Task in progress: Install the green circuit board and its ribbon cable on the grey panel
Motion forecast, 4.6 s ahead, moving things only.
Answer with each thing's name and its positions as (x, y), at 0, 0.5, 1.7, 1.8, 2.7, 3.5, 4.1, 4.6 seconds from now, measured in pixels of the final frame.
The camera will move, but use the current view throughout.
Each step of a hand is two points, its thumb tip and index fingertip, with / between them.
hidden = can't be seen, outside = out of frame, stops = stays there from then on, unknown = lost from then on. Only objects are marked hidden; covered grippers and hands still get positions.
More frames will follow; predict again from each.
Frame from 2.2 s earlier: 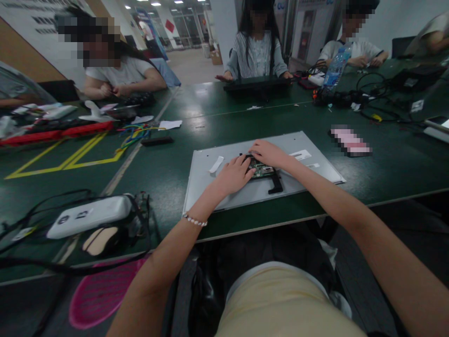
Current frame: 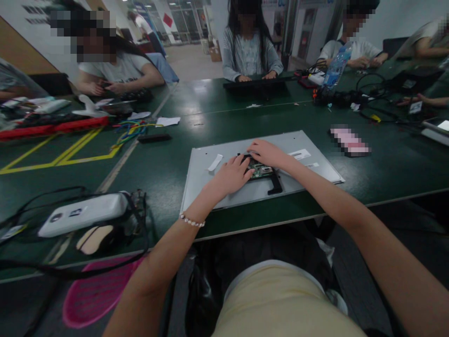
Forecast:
left hand: (253, 171)/(251, 159) (253, 171)/(251, 160) (253, 170)/(251, 159) (253, 170)/(251, 159) (254, 169)/(251, 158) (253, 168)/(251, 157) (253, 168)/(251, 157) (249, 162)/(247, 153)
right hand: (252, 153)/(247, 153) (252, 154)/(247, 154) (253, 154)/(252, 151) (252, 154)/(252, 152) (257, 145)/(254, 145) (260, 148)/(258, 150) stops

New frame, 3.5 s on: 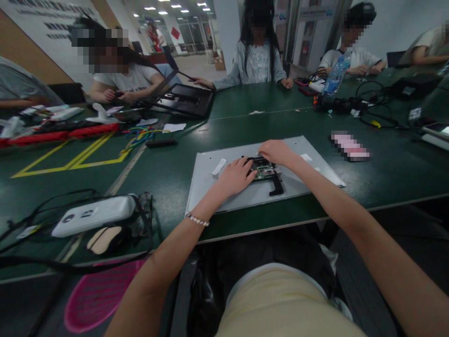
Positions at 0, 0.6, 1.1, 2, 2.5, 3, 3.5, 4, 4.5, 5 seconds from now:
long white tape strip: (219, 167) (219, 167) (219, 167) (219, 168) (231, 172) (229, 180) (229, 182) stops
left hand: (256, 172)/(254, 162) (256, 172)/(254, 162) (252, 166)/(251, 157) (221, 160)/(224, 160) (228, 168)/(227, 166) (226, 176)/(226, 172) (226, 177)/(226, 174) (222, 176)/(228, 176) (223, 176)/(228, 177) (230, 190)/(231, 178)
right hand: (263, 153)/(260, 155) (263, 155)/(260, 157) (260, 154)/(262, 156) (260, 152)/(262, 154) (254, 154)/(252, 154) (240, 182)/(234, 180) (239, 186)/(236, 189) (239, 187)/(236, 191) (230, 218)/(229, 193) (235, 213)/(229, 192)

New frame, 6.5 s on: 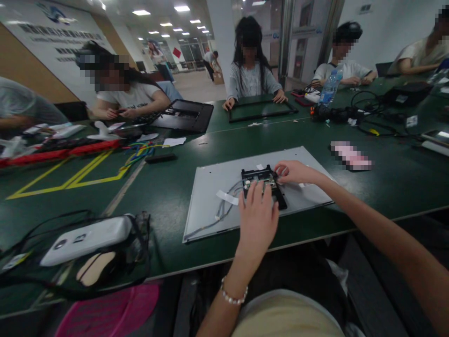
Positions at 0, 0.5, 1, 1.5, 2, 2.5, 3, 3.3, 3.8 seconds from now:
long white tape strip: (227, 198) (227, 198) (227, 198) (227, 198) (221, 193) (214, 188) (207, 184) hidden hidden
small white tape piece: (260, 167) (260, 167) (260, 167) (260, 167) (260, 167) (260, 168) (270, 161) (280, 165) (281, 164)
small white tape piece: (279, 182) (281, 181) (280, 178) (286, 180) (301, 163) hidden hidden hidden hidden
left hand: (272, 203)/(269, 185) (289, 200)/(281, 182) (288, 199)/(281, 182) (274, 206)/(270, 186) (231, 197)/(235, 197) (223, 197)/(228, 193) (213, 198)/(220, 194) (217, 196)/(219, 189) (258, 177)/(263, 158)
right hand: (281, 181)/(274, 174) (284, 178)/(278, 177) (282, 181)/(278, 181) (292, 177)/(289, 178) (302, 165)/(298, 163) (260, 172)/(255, 169) (264, 161)/(261, 163) (280, 164)/(277, 165) (281, 167)/(278, 165)

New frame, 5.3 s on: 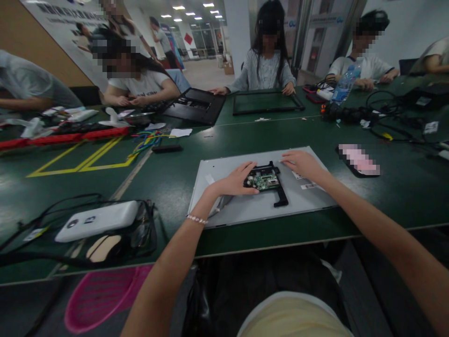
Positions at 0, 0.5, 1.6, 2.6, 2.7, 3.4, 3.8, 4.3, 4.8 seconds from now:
small white tape piece: (283, 160) (264, 163) hidden (252, 165) stops
small white tape piece: hidden hidden (300, 167) (301, 172) (301, 172) (283, 179) stops
left hand: (258, 193)/(258, 163) (258, 194)/(254, 161) (257, 193)/(255, 162) (273, 194)/(277, 175) (274, 196)/(278, 177) (276, 195)/(280, 178) (281, 193)/(282, 179) stops
right hand: (284, 162)/(280, 162) (267, 163)/(262, 164) (297, 165)/(292, 163) (307, 174)/(301, 172) (306, 173)/(301, 172) (286, 178)/(283, 175) (284, 177)/(282, 174) (284, 178)/(280, 175) (283, 179)/(280, 180)

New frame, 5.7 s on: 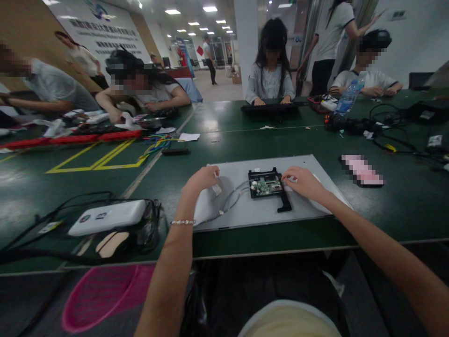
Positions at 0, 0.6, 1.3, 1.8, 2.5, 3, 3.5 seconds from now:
long white tape strip: (217, 188) (215, 189) (231, 191) (231, 193) (237, 196) stops
left hand: (214, 180)/(219, 177) (212, 185)/(214, 186) (224, 186)/(224, 187) (226, 183)/(227, 184) (236, 202)/(235, 191) stops
right hand: (287, 180)/(282, 182) (284, 180)/(280, 181) (270, 192)/(261, 184) (258, 202)/(246, 192) (245, 202)/(246, 204) (244, 217)/(241, 207) (245, 224)/(242, 208)

